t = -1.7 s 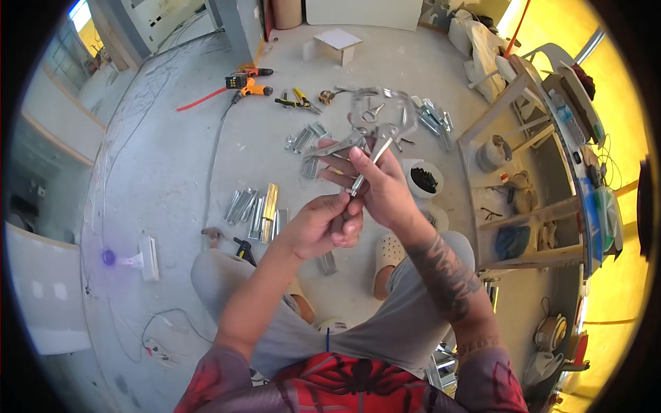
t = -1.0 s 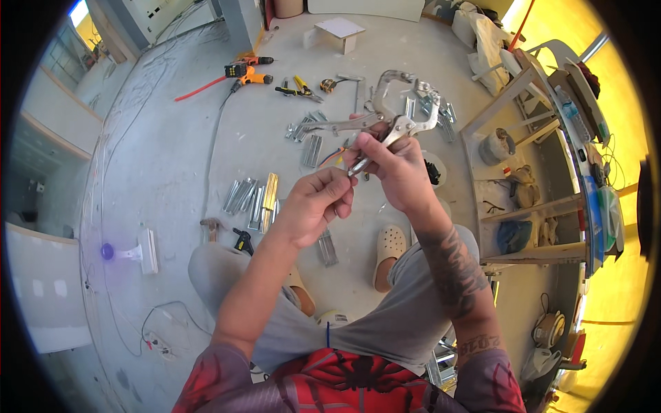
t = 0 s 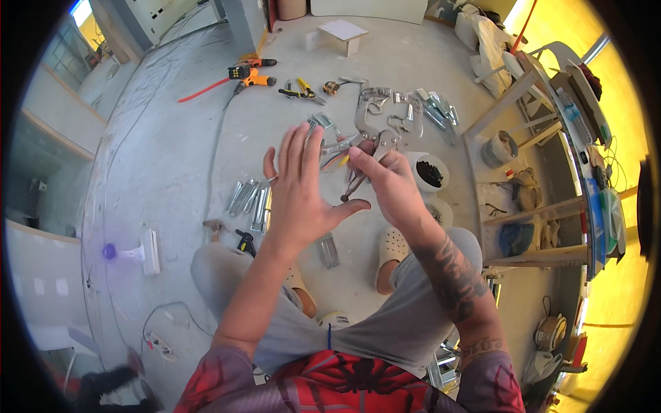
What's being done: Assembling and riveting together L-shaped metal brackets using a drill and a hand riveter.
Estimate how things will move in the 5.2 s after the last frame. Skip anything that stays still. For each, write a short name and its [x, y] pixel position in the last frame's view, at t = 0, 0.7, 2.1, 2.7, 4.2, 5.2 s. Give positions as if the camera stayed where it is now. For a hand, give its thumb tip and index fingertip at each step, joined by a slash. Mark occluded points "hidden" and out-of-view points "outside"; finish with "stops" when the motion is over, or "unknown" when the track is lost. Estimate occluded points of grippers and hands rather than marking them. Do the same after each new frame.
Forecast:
locking C-clamp pliers: [369, 139] [383, 158] [391, 148] [393, 146] [359, 169] [389, 156]
left hand: [358, 193]/[321, 132] [330, 181]/[336, 161] [357, 189]/[360, 196] [339, 175]/[353, 197] [343, 192]/[329, 149] [339, 179]/[316, 156]
right hand: [353, 151]/[344, 144] [428, 109]/[390, 97] [414, 107]/[411, 109] [421, 109]/[417, 107] [377, 130]/[378, 128] [425, 112]/[398, 103]

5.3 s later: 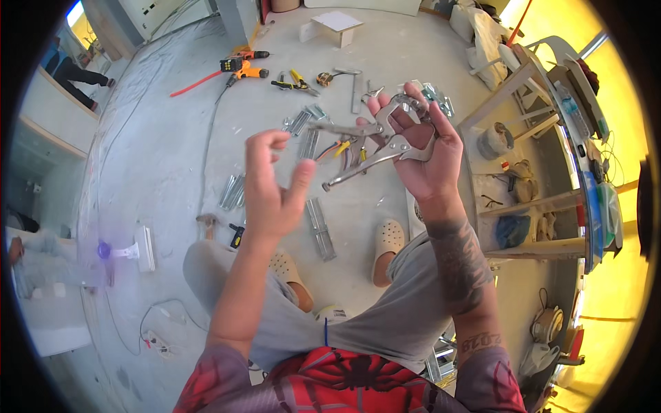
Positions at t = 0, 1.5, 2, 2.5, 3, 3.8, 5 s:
locking C-clamp pliers: [388, 141] [349, 163] [388, 158] [396, 167] [369, 200] hidden [364, 210]
F-shaped metal bracket: [320, 230] [320, 230] [320, 230] [320, 230] [320, 230] [349, 240] [99, 305]
left hand: [322, 165]/[297, 143] [334, 180]/[323, 169] [352, 204]/[348, 192] [351, 198]/[348, 173] [379, 208]/[369, 191] [308, 220]/[307, 214] [73, 279]/[69, 284]
right hand: [430, 100]/[402, 89] [402, 121]/[365, 111] [438, 97]/[401, 108] [419, 96]/[388, 119] [415, 106]/[431, 83] [363, 129]/[373, 108] [553, 197]/[552, 182]

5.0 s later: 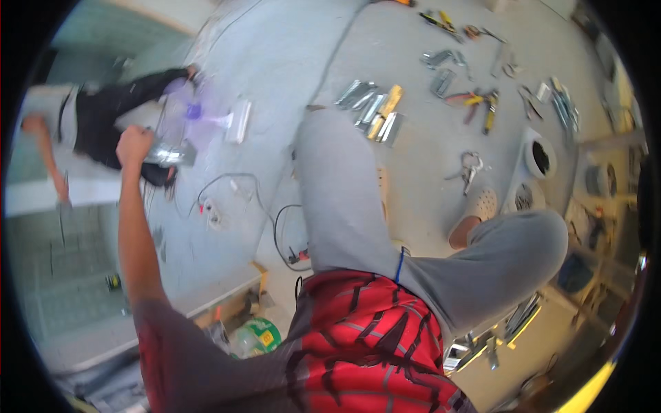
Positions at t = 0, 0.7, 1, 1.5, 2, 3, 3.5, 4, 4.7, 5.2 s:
F-shaped metal bracket: [170, 153] [550, 189] [526, 210] [496, 288] [496, 288] hidden hidden hidden hidden hidden
L-shaped metal bracket: hidden [512, 326] [512, 326] [512, 326] [507, 313] [497, 83] [533, 34] [555, 33] [532, 31] [527, 34]
short metal channel piece: [391, 128] [391, 128] [391, 128] [391, 128] [391, 128] [391, 128] [391, 128] [387, 131] [447, 38] [488, 82]
left hand: [150, 127]/[144, 131] [539, 159]/[538, 152] [530, 189]/[531, 184] [457, 159]/[455, 157] [413, 151]/[410, 148] [459, 135]/[455, 127] [451, 92]/[447, 85] [393, 150]/[387, 142] [430, 82]/[455, 56] [466, 100]/[470, 81]
right hand: [625, 257]/[629, 244] [545, 235]/[532, 215] [526, 239]/[519, 221] [501, 311]/[502, 314] [485, 318]/[495, 319] [494, 97]/[472, 72] [522, 81]/[541, 60] [561, 64]/[542, 65] [510, 83]/[505, 71] [517, 101]/[496, 75]

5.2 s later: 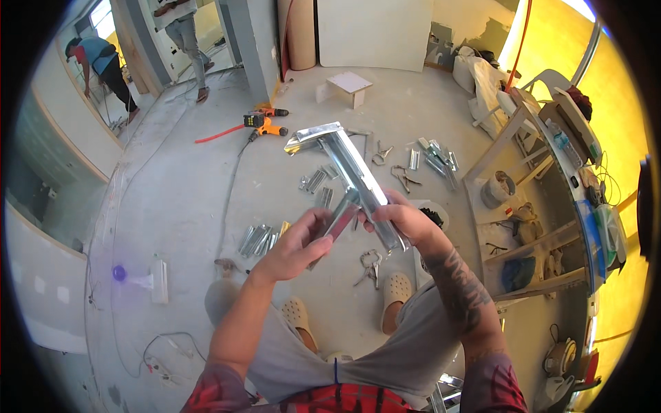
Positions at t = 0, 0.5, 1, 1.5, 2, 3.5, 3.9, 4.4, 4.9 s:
L-shaped metal bracket: [354, 170] [344, 182] [338, 182] [331, 192] [331, 190] [344, 210] [343, 199] [347, 207] [348, 204]
short metal channel piece: [340, 219] [322, 234] [328, 239] [330, 243] [326, 226] [325, 223] [331, 220] [330, 223] [334, 226]
left hand: [331, 237]/[333, 214] [335, 236]/[335, 224] [322, 216]/[355, 229] [333, 225]/[352, 232] [334, 232]/[338, 215] [328, 230]/[329, 214] [330, 229]/[331, 212] [332, 229]/[332, 212] [335, 232]/[337, 215]
right hand: [375, 212]/[354, 196] [369, 218]/[349, 184] [371, 226]/[349, 182] [371, 233]/[345, 190] [373, 237]/[343, 188] [349, 237]/[342, 184] [344, 212]/[344, 183] [345, 198]/[335, 196] [341, 200]/[336, 197]

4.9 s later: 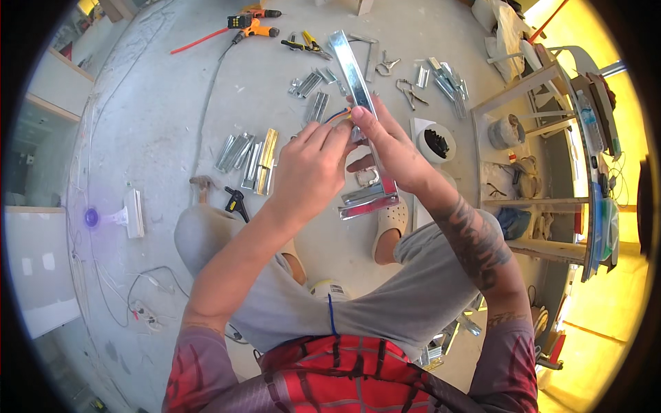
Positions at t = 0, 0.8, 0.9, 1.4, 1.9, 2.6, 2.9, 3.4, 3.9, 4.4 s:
locking C-clamp pliers: [366, 180] [366, 180] [366, 180] [366, 180] [366, 180] [366, 180] [363, 184] [342, 196] [459, 181] [501, 194]
L-shaped metal bracket: [365, 108] [511, 116] [514, 127] [515, 145] [519, 151] [521, 155] [524, 165] [528, 164] [518, 160] [521, 162]
short metal channel piece: [354, 134] [505, 159] [507, 171] [511, 183] [513, 186] [509, 202] [520, 206] [520, 207] [505, 204] [505, 206]
left hand: [343, 143]/[350, 120] [506, 172]/[506, 145] [506, 182]/[507, 159] [508, 194]/[513, 173] [510, 198]/[513, 175] [377, 160]/[369, 161] [372, 200]/[355, 185] [344, 198]/[339, 193] [446, 175]/[449, 174] [491, 192]/[483, 181]
right hand: [359, 101]/[346, 99] [518, 127]/[508, 106] [522, 141]/[512, 120] [529, 152]/[511, 129] [539, 156]/[516, 134] [544, 160]/[522, 142] [546, 165]/[523, 152] [547, 164]/[525, 148] [537, 159]/[515, 140] [537, 164]/[516, 143]

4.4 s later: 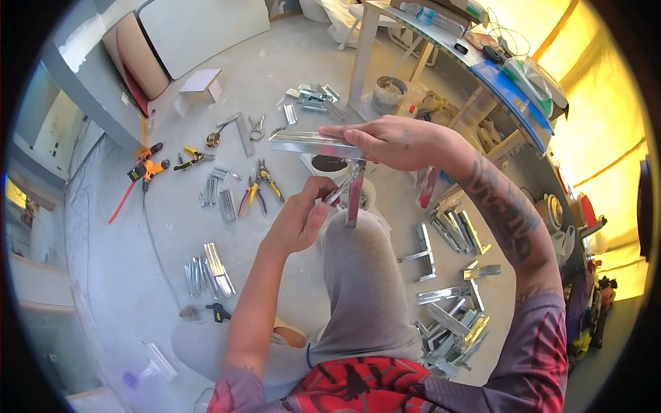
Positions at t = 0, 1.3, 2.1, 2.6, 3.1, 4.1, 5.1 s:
locking C-clamp pliers: [341, 189] [338, 183] [312, 177] [216, 248] [272, 226] [253, 257] [247, 256]
L-shaped metal bracket: [339, 147] [334, 143] [316, 138] [217, 199] [266, 221] [244, 262] [240, 260]
short metal channel piece: [355, 194] [355, 193] [339, 182] [241, 213] [296, 231] hidden hidden
red electric drill: hidden hidden hidden outside [260, 369] [210, 338] [211, 279]
left hand: [325, 200]/[331, 187] [330, 191]/[331, 191] [317, 186]/[311, 192] [243, 261]/[243, 253] [271, 369]/[250, 369] [217, 358]/[204, 350] [212, 292]/[206, 281]
right hand: [348, 136]/[329, 133] [344, 130]/[327, 130] [324, 126]/[310, 110] [257, 247]/[241, 204] [286, 220]/[277, 217] [262, 249]/[255, 251] [260, 255]/[253, 245]

